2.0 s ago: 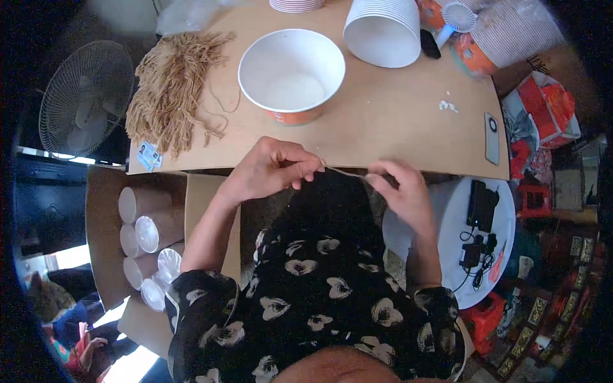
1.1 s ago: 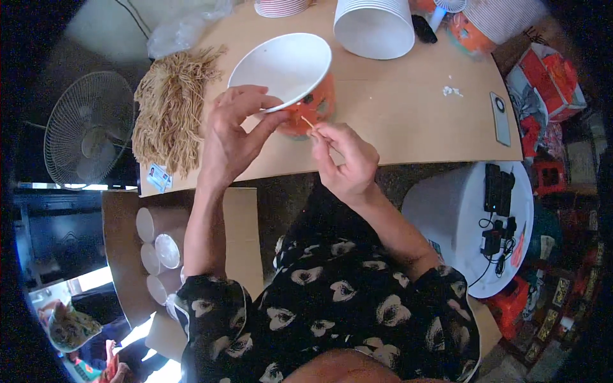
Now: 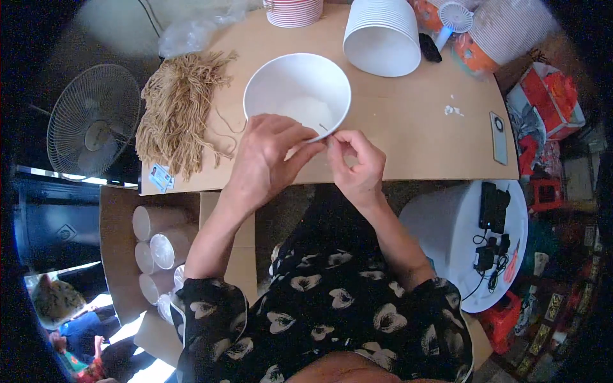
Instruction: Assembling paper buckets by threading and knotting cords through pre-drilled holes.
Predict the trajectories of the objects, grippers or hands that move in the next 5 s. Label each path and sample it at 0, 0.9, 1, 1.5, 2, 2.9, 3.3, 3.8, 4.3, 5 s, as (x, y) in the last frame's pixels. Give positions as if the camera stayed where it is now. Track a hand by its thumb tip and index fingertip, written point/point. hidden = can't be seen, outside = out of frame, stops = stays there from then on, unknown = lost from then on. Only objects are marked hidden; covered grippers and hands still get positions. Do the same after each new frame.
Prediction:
orange and white paper bucket: (298, 97) (283, 78) (292, 74) (270, 95) stops
tan twine cord: (329, 134) (343, 123) (343, 120) (358, 113) (368, 113) (372, 116) (376, 111) (363, 108) (367, 106) (356, 114)
left hand: (313, 144)/(310, 134) (331, 115)/(330, 111) (330, 112)/(329, 110) (344, 135)/(355, 96) (367, 108)/(369, 117) (368, 103)/(370, 117) (358, 115)/(363, 114) (351, 115)/(357, 101) (352, 115)/(353, 114) (346, 114)/(350, 113)
right hand: (329, 142)/(334, 140) (344, 123)/(348, 108) (346, 125)/(348, 109) (369, 112)/(363, 103) (377, 110)/(367, 105) (390, 118)/(386, 111) (391, 106)/(385, 102) (370, 106)/(366, 109) (387, 90)/(378, 87) (360, 123)/(360, 102)

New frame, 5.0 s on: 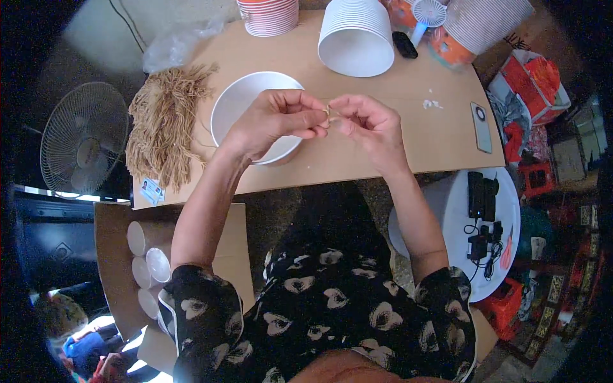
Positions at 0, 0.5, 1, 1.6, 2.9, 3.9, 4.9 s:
tan twine cord: (330, 115) (327, 120) (328, 126) (327, 127) (324, 131) (326, 131) (329, 128)
left hand: (320, 116)/(324, 114) (317, 125)/(320, 119) (318, 126)/(322, 122) (318, 126)/(323, 123) (316, 132)/(318, 129) (314, 131)/(316, 129) (315, 130)/(322, 123)
right hand: (335, 123)/(333, 103) (329, 130)/(329, 113) (331, 128)/(331, 122) (333, 126)/(334, 125) (329, 129)/(327, 129) (342, 120)/(333, 122) (343, 120)/(338, 123)

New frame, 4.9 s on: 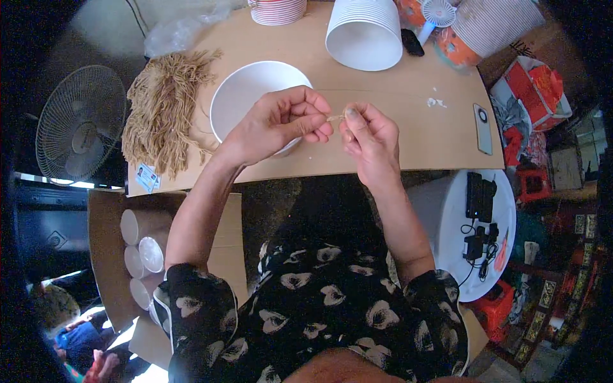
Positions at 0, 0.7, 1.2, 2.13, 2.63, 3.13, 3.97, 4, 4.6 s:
orange and white paper bucket: (249, 97) (249, 97) (249, 97) (249, 97) (249, 97) (249, 97) (281, 66) (286, 83) (286, 83)
tan twine cord: (335, 118) (336, 120) (341, 125) (348, 119) (355, 143) (338, 167) (300, 185) (301, 183) (255, 146)
left hand: (322, 119)/(328, 112) (326, 121)/(331, 116) (331, 126)/(333, 120) (337, 130)/(336, 125) (317, 146)/(316, 139) (238, 108)/(224, 70) (333, 97)/(354, 78) (330, 116)/(346, 92) (281, 191)/(279, 176)
right hand: (350, 110)/(344, 114) (355, 111)/(348, 108) (349, 119)/(346, 119) (355, 113)/(353, 115) (403, 145)/(409, 153) (420, 195)/(404, 190) (314, 207)/(314, 201) (315, 205)/(314, 200) (346, 180)/(344, 181)

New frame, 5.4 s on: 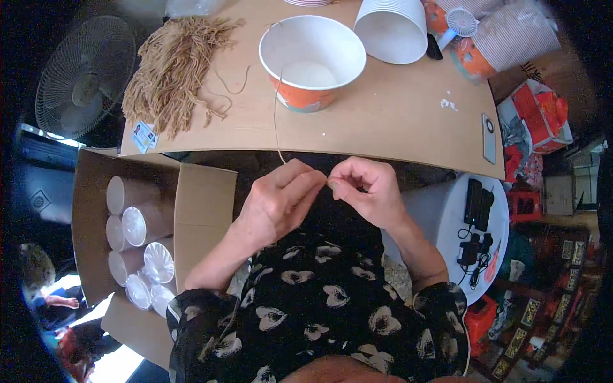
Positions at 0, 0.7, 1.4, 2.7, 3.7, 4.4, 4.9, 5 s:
orange and white paper bucket: (311, 63) (318, 67) (325, 76) (336, 62) (342, 67) stops
tan twine cord: (277, 134) (253, 115) (301, 101) (309, 52) (333, 63) (331, 65) (325, 65) (328, 61)
left hand: (318, 188)/(321, 178) (262, 149)/(261, 144) (302, 109)/(302, 110) (276, 42)/(276, 38) (320, 65)/(323, 63) (322, 74)/(325, 62) (316, 72)/(319, 64) (317, 68)/(319, 61)
right hand: (332, 183)/(334, 183) (348, 92)/(347, 82) (330, 104)/(327, 98) (319, 87)/(321, 86) (347, 53)/(342, 58) (337, 56)/(331, 58) (332, 56)/(326, 58) (340, 48)/(331, 48)

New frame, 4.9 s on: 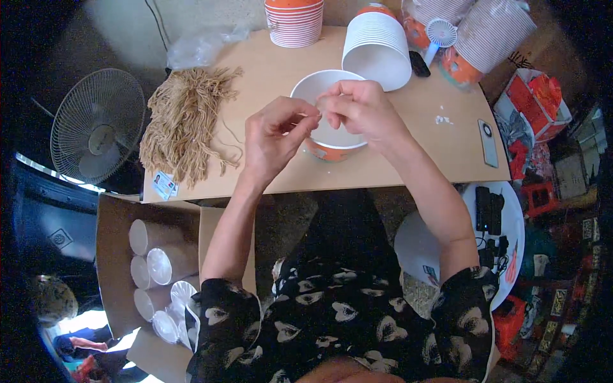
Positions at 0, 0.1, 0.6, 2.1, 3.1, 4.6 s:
tan twine cord: (319, 111) (321, 107) (322, 113) (321, 120) (320, 125) (326, 115)
right hand: (324, 102)/(319, 104) (329, 94)/(321, 95) (321, 127)/(329, 115) (326, 120)/(326, 120) (324, 128)/(326, 124) (334, 106)/(333, 110)

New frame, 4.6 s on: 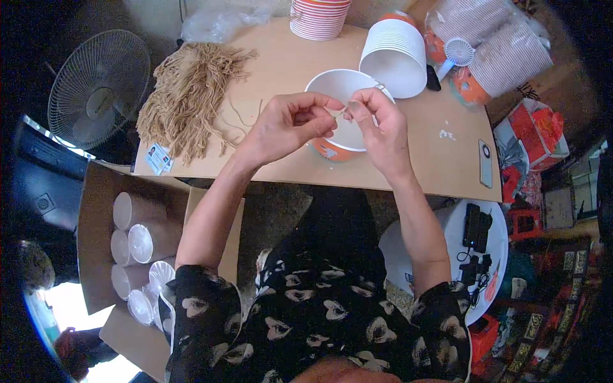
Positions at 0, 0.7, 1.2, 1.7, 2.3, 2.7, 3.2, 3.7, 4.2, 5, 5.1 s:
orange and white paper bucket: (349, 111) (348, 100) outside outside outside stops
tan twine cord: (343, 110) (389, 90) hidden hidden hidden hidden hidden hidden hidden hidden hidden
orange and white paper bucket: (394, 74) (394, 74) (394, 74) (394, 74) (394, 74) (394, 77) (384, 85) (390, 150) (352, 184) (337, 162) (343, 158)
left hand: (332, 121)/(338, 111) (318, 142)/(323, 134) outside outside (364, 57)/(355, 47) (363, 67)/(358, 61) (347, 94)/(343, 76) (325, 104)/(340, 118) (340, 140)/(348, 125) (326, 124)/(325, 121) (326, 122)/(322, 120)
right hand: (352, 103)/(350, 106) (403, 110)/(395, 113) (455, 29)/(466, 9) (430, 137)/(427, 133) (413, 93)/(418, 100) (412, 96)/(416, 104) (394, 139)/(426, 96) (405, 201)/(412, 139) (377, 243)/(395, 163) (371, 214)/(379, 141) (375, 213)/(381, 142)

